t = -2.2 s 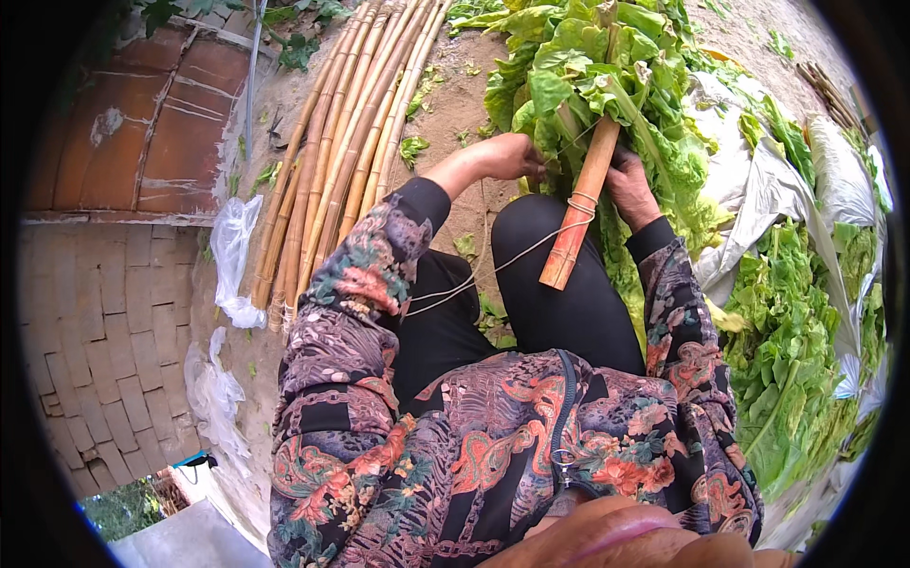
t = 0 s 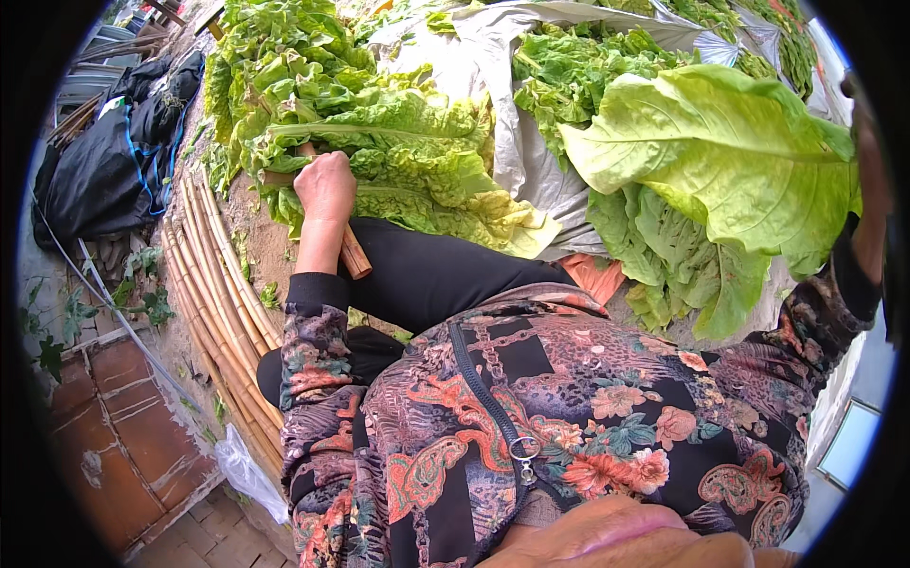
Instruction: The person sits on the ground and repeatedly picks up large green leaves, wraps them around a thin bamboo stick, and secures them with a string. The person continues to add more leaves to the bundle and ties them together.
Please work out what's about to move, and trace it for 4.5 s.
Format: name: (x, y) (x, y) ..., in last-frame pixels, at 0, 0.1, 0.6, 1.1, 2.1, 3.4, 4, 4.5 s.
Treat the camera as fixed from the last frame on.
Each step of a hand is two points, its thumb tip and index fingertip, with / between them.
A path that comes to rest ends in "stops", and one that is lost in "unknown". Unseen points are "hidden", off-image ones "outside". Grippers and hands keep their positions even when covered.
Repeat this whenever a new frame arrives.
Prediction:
broad pale green leaves: (718, 153) (695, 178) (691, 228) (756, 210) (340, 257) (444, 189) (438, 184) (436, 182)
large green leaf bunch: hidden hidden hidden hidden hidden (726, 149) (392, 156) (431, 124)
left hand: (336, 169)/(338, 171) (325, 171)/(328, 173) (331, 163)/(332, 168) (345, 158)/(340, 164) (373, 155)/(369, 152) (372, 156)/(359, 158) (360, 166)/(364, 150) (359, 155)/(363, 141)
right hand: (831, 90)/(836, 77) (791, 70)/(771, 34) (806, 96)/(786, 93) unknown

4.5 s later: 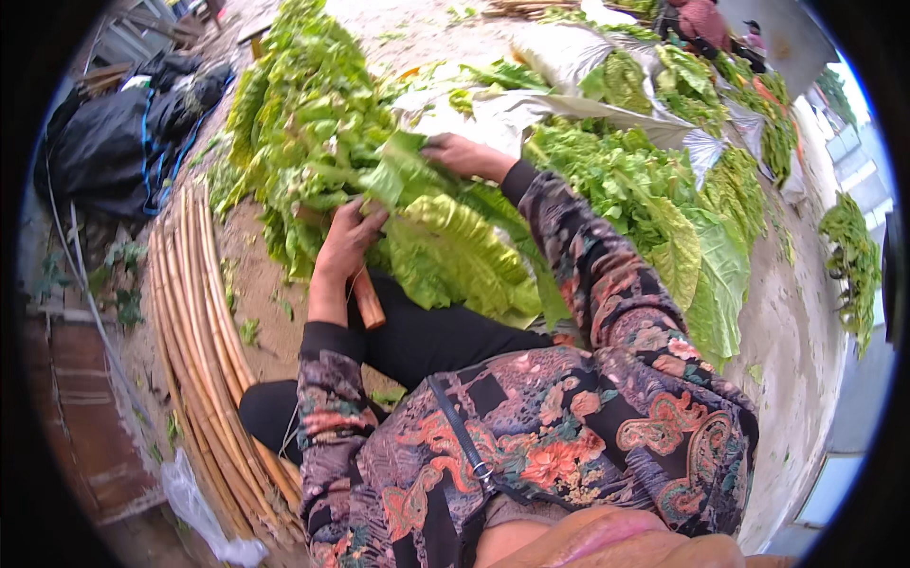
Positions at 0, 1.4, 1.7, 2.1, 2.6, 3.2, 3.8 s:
bamboo stick strung with leaves: (341, 206) (341, 206) (341, 206) (341, 206) (351, 204) (365, 202) (365, 202)
thin beige string: (290, 423) (300, 409) (359, 225) (362, 307) (361, 294) (362, 211) (355, 207)
large green leaf bunch: (462, 199) (445, 260) (449, 226) (430, 206) (447, 198) stops
left hand: (386, 213)/(391, 200) (384, 216)/(371, 200) (385, 257)/(389, 255) (339, 226)/(338, 230) (320, 192)/(312, 190) (371, 212)/(368, 213) (363, 211)/(358, 214)
right hand: (425, 155)/(423, 152) (410, 240)/(399, 215) (403, 168)/(396, 152) (360, 206)/(350, 189) (370, 194)/(374, 173) (646, 196)/(647, 186) (664, 209)/(665, 197)

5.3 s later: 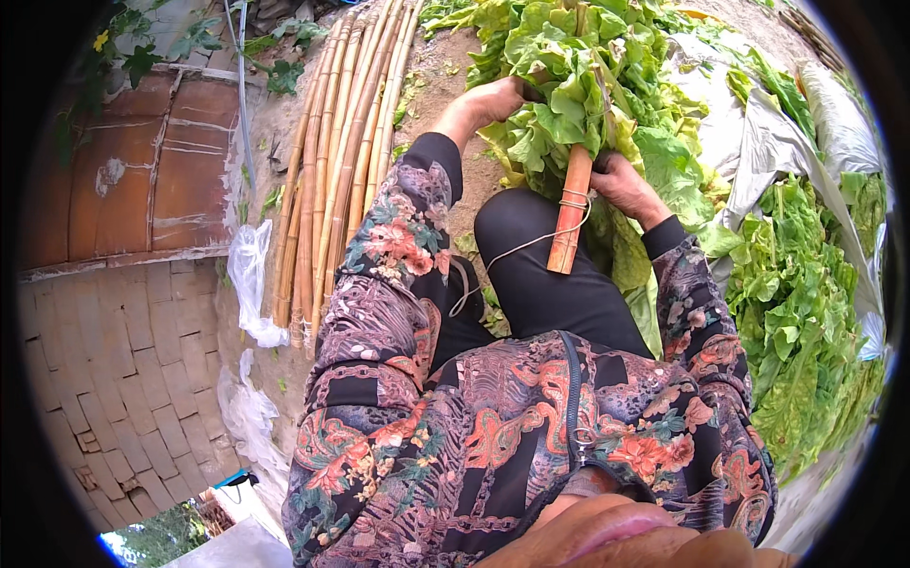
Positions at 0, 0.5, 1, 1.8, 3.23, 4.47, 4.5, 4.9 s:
bamboo stick strung with leaves: (580, 163) (570, 120) (579, 133) stops
thin beige string: (529, 244) (608, 143) (613, 163) (600, 148) (528, 217) (596, 147) stops
smooth pale green leaves: (633, 263) (650, 215) (647, 308) stops
crinkled green leaf bunch: hidden hidden (769, 409) (774, 411) (707, 97) (664, 212) stops
large yellow-green leaf bunch: hidden hidden hidden (782, 420) (782, 420) (782, 420) (782, 420) (760, 404)
left hand: (539, 112)/(544, 105) (613, 170)/(603, 175) (634, 228)/(632, 223) (620, 206)/(618, 200) (546, 100)/(542, 98) (601, 169)/(594, 171) stops
right hand: (578, 174)/(577, 175) (555, 97)/(548, 90) (724, 279)/(745, 289) (788, 335)/(803, 337) (617, 115)/(619, 93) (816, 366)/(829, 370) (828, 372)/(838, 379) (783, 355)/(788, 340)

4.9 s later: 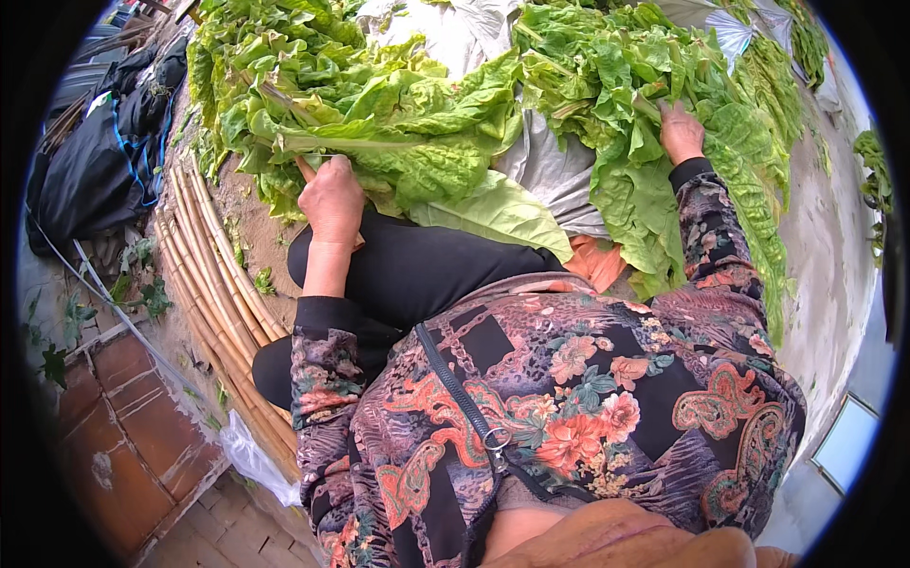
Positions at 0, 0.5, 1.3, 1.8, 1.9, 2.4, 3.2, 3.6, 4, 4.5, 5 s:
thin beige string: (327, 158) (325, 153) (322, 156) (321, 140) (324, 135) (333, 129) (338, 134) (319, 141) (333, 263) (375, 271) (343, 270)
large yellow-green leaf bunch: (654, 177) (648, 156) (714, 159) (432, 166) (450, 156) (428, 178) (445, 180) (414, 198) (422, 179) (389, 154) (459, 209)
left hand: (343, 170)/(341, 175) (346, 158)/(343, 162) (347, 160)/(343, 162) (374, 138)/(347, 120) (372, 133)/(341, 116) (372, 144)/(350, 119) (372, 145)/(359, 135) (376, 139)/(347, 129) (283, 183)/(293, 184) (313, 202)/(310, 197) (303, 226)/(303, 228)
right hand: (671, 119)/(662, 105) (680, 61)/(678, 45) (738, 70)/(743, 31) (445, 98)/(441, 89) (465, 46)/(459, 34) (430, 107)/(429, 97) (433, 138)/(422, 97) (413, 142)/(402, 130) (440, 183)/(438, 172) (349, 186)/(341, 175) (337, 143)/(326, 156)

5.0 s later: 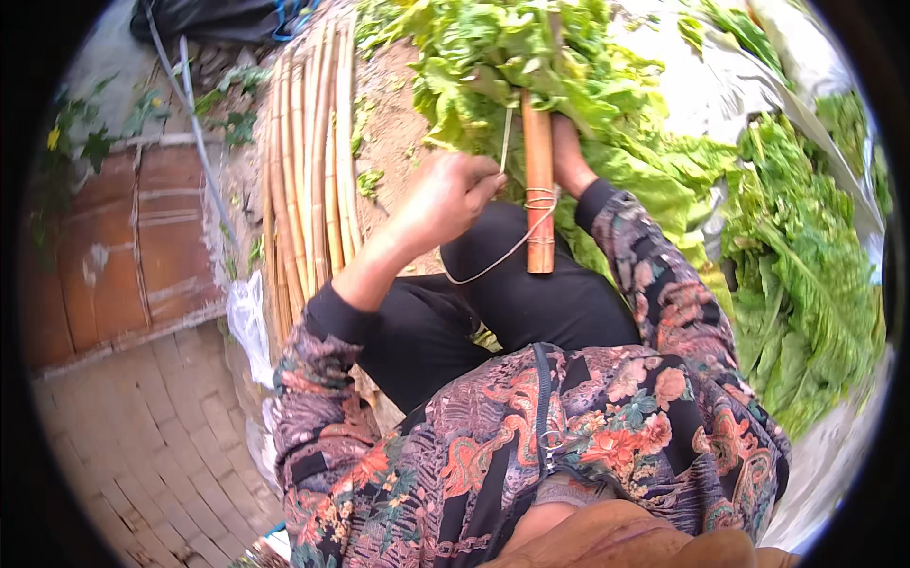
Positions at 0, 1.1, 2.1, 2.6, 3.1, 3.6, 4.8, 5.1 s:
bamboo stick strung with leaves: (536, 125) (539, 164) stops
thin beige string: (512, 247) (552, 134) (475, 214) (506, 240) (509, 251) (465, 233) (450, 217) (442, 231)
long crinkled green leaves: (810, 277) (851, 413) (698, 291) (708, 179) (697, 193) (746, 251) stops
large green leaf bunch: hidden hidden hidden hidden hidden (788, 325) (750, 324) (751, 322)
left hand: (498, 180)/(491, 180) (584, 160)/(572, 158) (654, 191)/(644, 165) (563, 111)/(562, 108) (512, 174)/(508, 173) (458, 156)/(453, 172) (560, 163)/(549, 168) (559, 164)/(548, 171)
right hand: (539, 107)/(522, 113) (863, 299)/(868, 294) (628, 205)/(651, 172) (578, 119)/(573, 113) (590, 158)/(605, 112) (660, 178)/(685, 136) (762, 281)/(782, 273) (767, 292)/(785, 276)

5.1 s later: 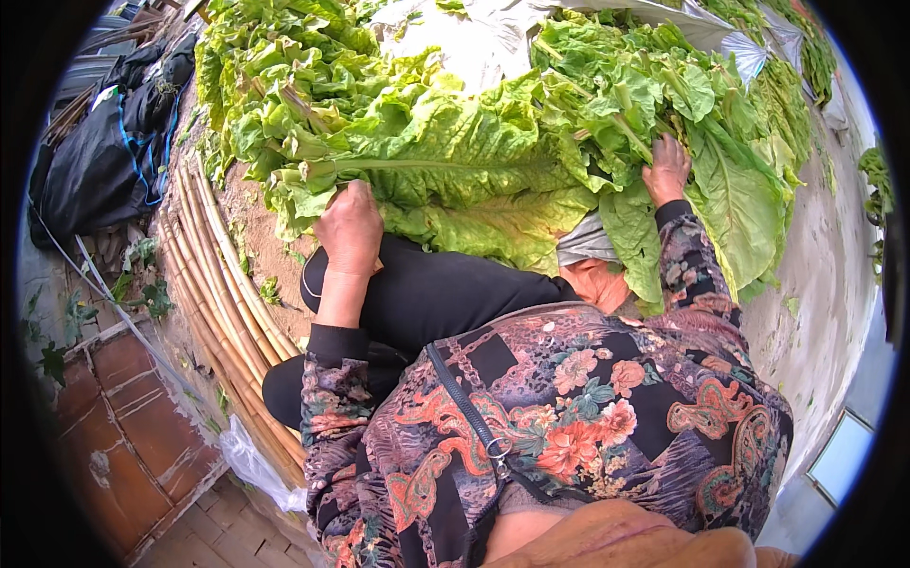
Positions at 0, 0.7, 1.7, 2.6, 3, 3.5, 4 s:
thin beige string: (307, 288) (310, 275) (360, 219) (378, 175) (363, 180) (359, 176) (355, 174)
large green leaf bunch: (647, 199) (566, 152) (384, 190) (500, 179) stops
broad green leaf bunch: (739, 199) (739, 199) (739, 199) (739, 199) (750, 186) (744, 196) (749, 232)
left hand: (365, 187)/(361, 197) (367, 199)/(365, 203) (299, 186)/(304, 188) (406, 181)/(410, 180) (391, 188)/(392, 187) (381, 181)/(380, 180) (379, 175)/(377, 175)
right hand: (648, 165)/(654, 140) (581, 131)/(566, 107) (378, 204)/(358, 197) (392, 215)/(380, 201) (700, 117)/(715, 113) (689, 154)/(693, 144) (748, 183)/(755, 167)

